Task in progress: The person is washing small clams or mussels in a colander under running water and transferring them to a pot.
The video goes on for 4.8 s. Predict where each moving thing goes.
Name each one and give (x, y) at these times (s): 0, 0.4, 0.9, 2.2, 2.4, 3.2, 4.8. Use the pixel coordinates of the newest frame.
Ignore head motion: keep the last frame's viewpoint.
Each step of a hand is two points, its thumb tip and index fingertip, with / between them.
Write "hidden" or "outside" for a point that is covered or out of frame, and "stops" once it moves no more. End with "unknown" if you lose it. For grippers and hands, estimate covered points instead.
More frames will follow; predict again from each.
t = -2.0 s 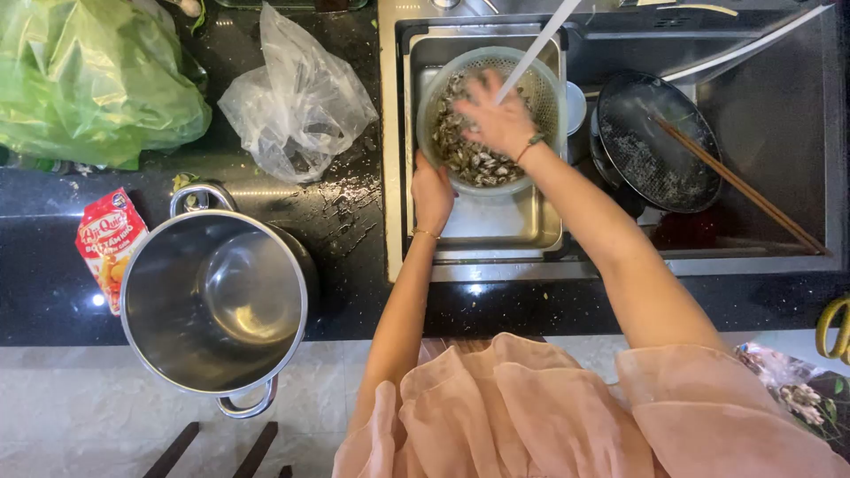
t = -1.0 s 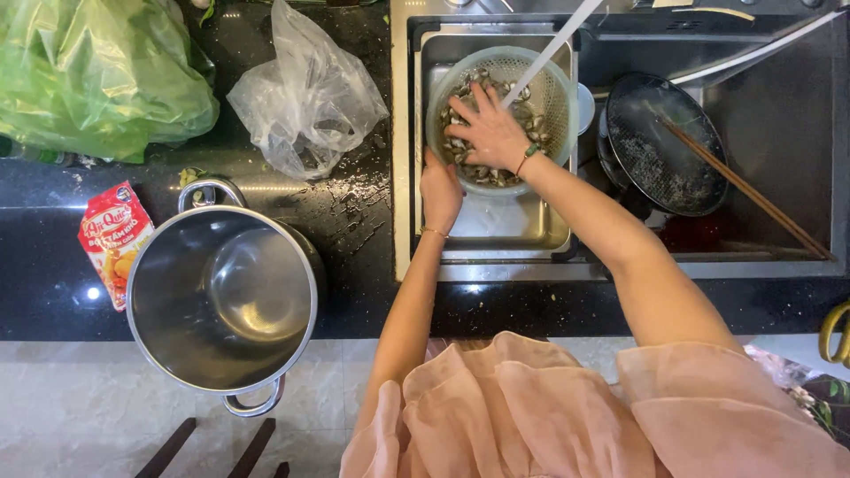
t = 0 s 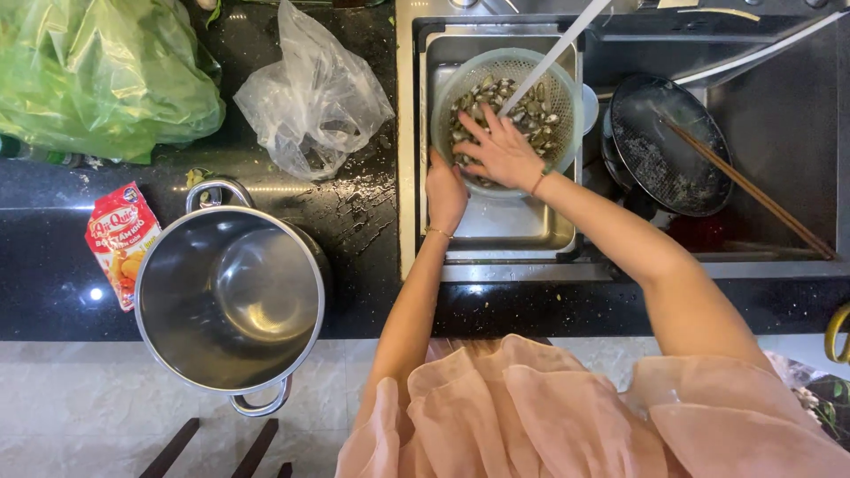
pale green plastic colander of clams: (507, 122) (508, 121) (503, 122) (506, 127) (507, 125) (505, 126) (583, 79)
left hand: (453, 166)/(431, 144) (453, 166)/(431, 144) (451, 169)/(428, 145) (455, 171)/(433, 149) (454, 170)/(433, 148) (474, 178)/(434, 163) (527, 35)/(517, 40)
right hand: (465, 173)/(457, 151) (483, 146)/(475, 112) (492, 184)/(474, 135) (486, 188)/(464, 152) (479, 166)/(468, 133) (544, 188)/(546, 178) (609, 120)/(595, 104)

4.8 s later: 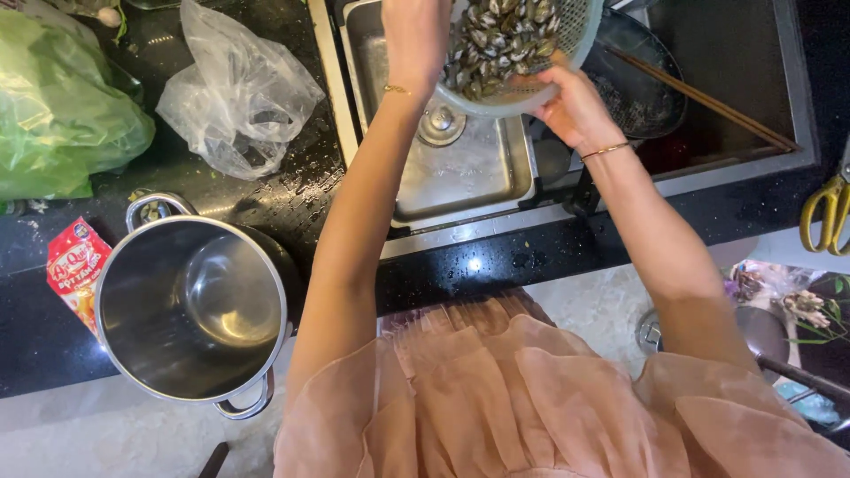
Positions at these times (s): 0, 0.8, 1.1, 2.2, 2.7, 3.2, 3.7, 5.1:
pale green plastic colander of clams: (511, 33) (470, 51) (458, 57) (479, 70) (483, 67) (476, 68) (482, 67) (459, 53)
left hand: outside/(438, 2) (424, 77)/(380, 66) (413, 98)/(427, 90) (406, 73)/(428, 61) (412, 76)/(422, 62) (402, 68)/(421, 58) (407, 78)/(420, 67) (386, 66)/(393, 47)
right hand: (545, 72)/(529, 58) (511, 111)/(499, 100) (504, 113)/(490, 104) (445, 139)/(431, 96) (451, 82)/(445, 50) (468, 146)/(448, 102) (430, 109)/(420, 72) (441, 10)/(443, 1)

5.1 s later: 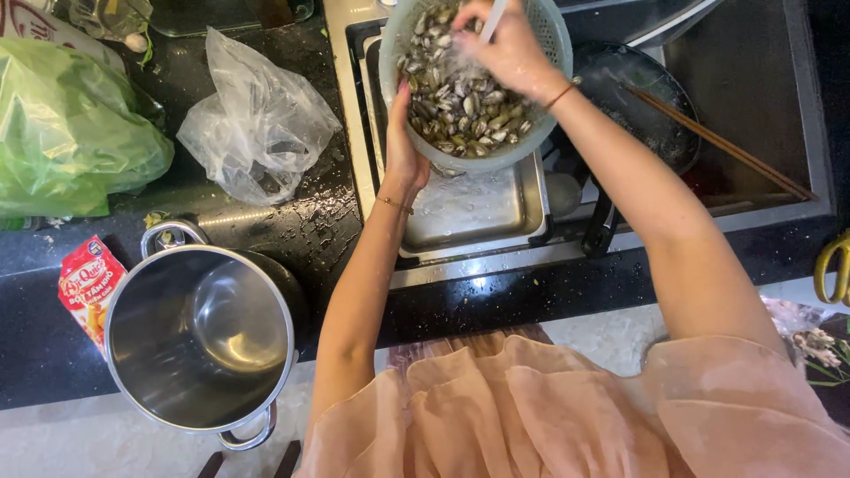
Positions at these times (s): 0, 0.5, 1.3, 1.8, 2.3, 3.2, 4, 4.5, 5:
pale green plastic colander of clams: (475, 77) (484, 67) (497, 77) (483, 65) (467, 106) (428, 82) (382, 115) (348, 128) (287, 117)
left hand: (404, 88)/(411, 68) (414, 81)/(424, 65) (424, 80)/(430, 63) (407, 68)/(419, 50) (393, 130)/(403, 108) (363, 122)/(375, 100) (263, 170)/(307, 132) (218, 163)/(210, 151) (288, 208)/(278, 209)
right hand: (460, 35)/(462, 27) (498, 15)/(481, 4) (506, 16)/(480, 4) (510, 51)/(480, 55) (579, 23)/(552, 22) outside (449, 166)/(439, 138) (408, 183)/(400, 161) (351, 170)/(343, 151)

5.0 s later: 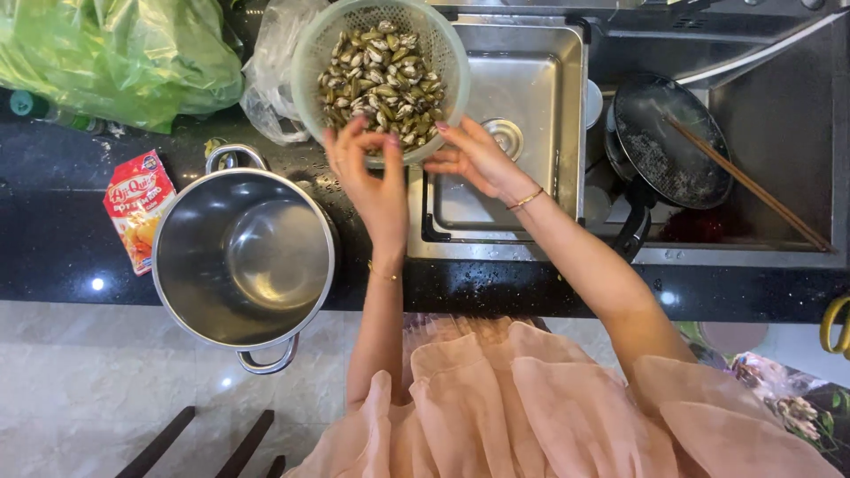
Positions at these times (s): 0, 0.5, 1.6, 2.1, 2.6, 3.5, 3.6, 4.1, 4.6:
pale green plastic colander of clams: (381, 80) (390, 77) (387, 55) stops
stainless steel pot with two handles: (244, 258) (244, 258) (321, 223) (611, 113) (634, 92) (587, 6) (586, 5) (594, 22) (664, 64)
left hand: (395, 142)/(385, 142) (423, 175)/(414, 163) (399, 289)/(406, 288) (535, 159)/(487, 115) (539, 137)/(550, 126) (546, 70)/(542, 61) (546, 71)/(542, 62) (550, 82)/(549, 71) (597, 119)/(575, 86)
right hand: (444, 127)/(434, 113) (381, 227)/(374, 224) (423, 236)/(397, 197) (662, 185)/(653, 155) (697, 128)/(675, 97) outside outside outside (767, 26)/(754, 2)

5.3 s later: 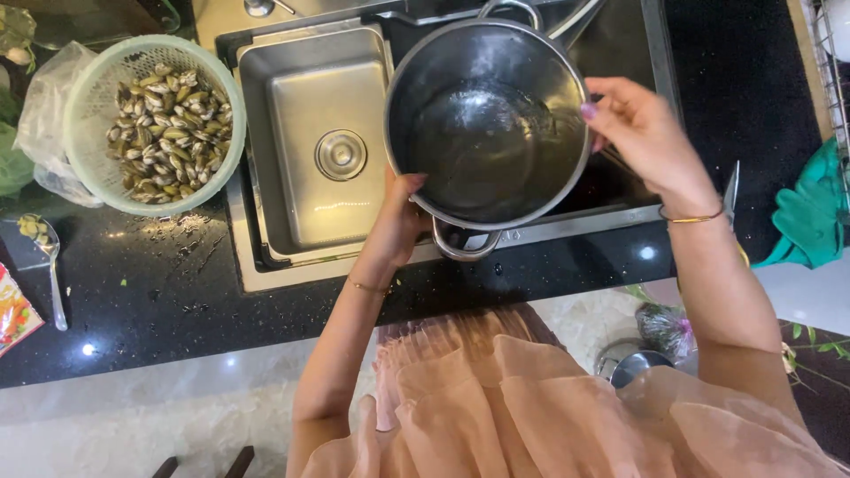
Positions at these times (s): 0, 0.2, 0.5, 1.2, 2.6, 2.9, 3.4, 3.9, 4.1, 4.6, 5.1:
stainless steel pot with two handles: (487, 125) (493, 127) (513, 128) (641, 109) outside outside outside stops
left hand: (415, 174)/(441, 161) (457, 190)/(383, 123) (487, 228)/(426, 129) (479, 167)/(424, 97) (732, 73)/(704, 63) (744, 74)/(714, 65) (730, 119)/(684, 114) (625, 213)/(622, 213) (603, 214)/(604, 214) (596, 197)/(596, 194) (597, 179)/(595, 179)
right hand: (590, 108)/(580, 90) (561, 129)/(560, 107) (555, 133)/(550, 111) (608, 115)/(613, 69) (840, 159)/outside (808, 176)/(839, 144) (776, 222)/(804, 192) (751, 259)/(771, 236) (783, 254)/(830, 230) outside outside

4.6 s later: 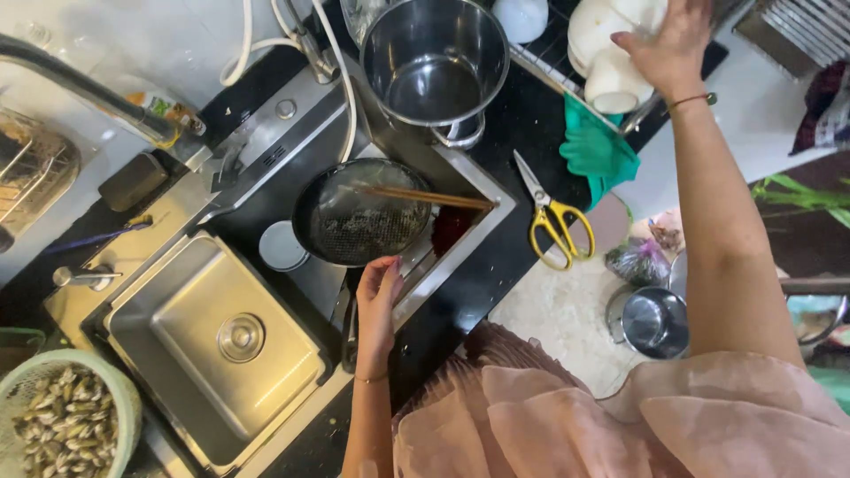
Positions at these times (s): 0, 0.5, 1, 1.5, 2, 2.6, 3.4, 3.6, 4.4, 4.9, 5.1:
large white bowl: (644, 16) outside outside outside outside outside outside outside (268, 32) (270, 50) (262, 51)
slim metal filter tap with handle: (323, 66) (323, 66) (323, 66) (323, 66) (248, 85) (265, 78) hidden hidden (285, 101) stops
left hand: (393, 267)/(396, 262) (391, 251)/(395, 249) (393, 253)/(397, 250) (390, 241)/(394, 239) (286, 107)/(264, 112) (292, 90)/(292, 107) (292, 114)/(316, 126) (303, 133)/(315, 136) (310, 315)/(302, 310) (312, 318)/(304, 314) (314, 316)/(307, 314)
right hand: (621, 44)/outside (609, 51)/outside (612, 38)/outside (581, 68)/(605, 26) outside (380, 2)/(355, 18) (380, 5)/(354, 22) (377, 0)/(351, 16) (382, 4)/(348, 22) (381, 8)/(350, 26) (376, 7)/(342, 24)

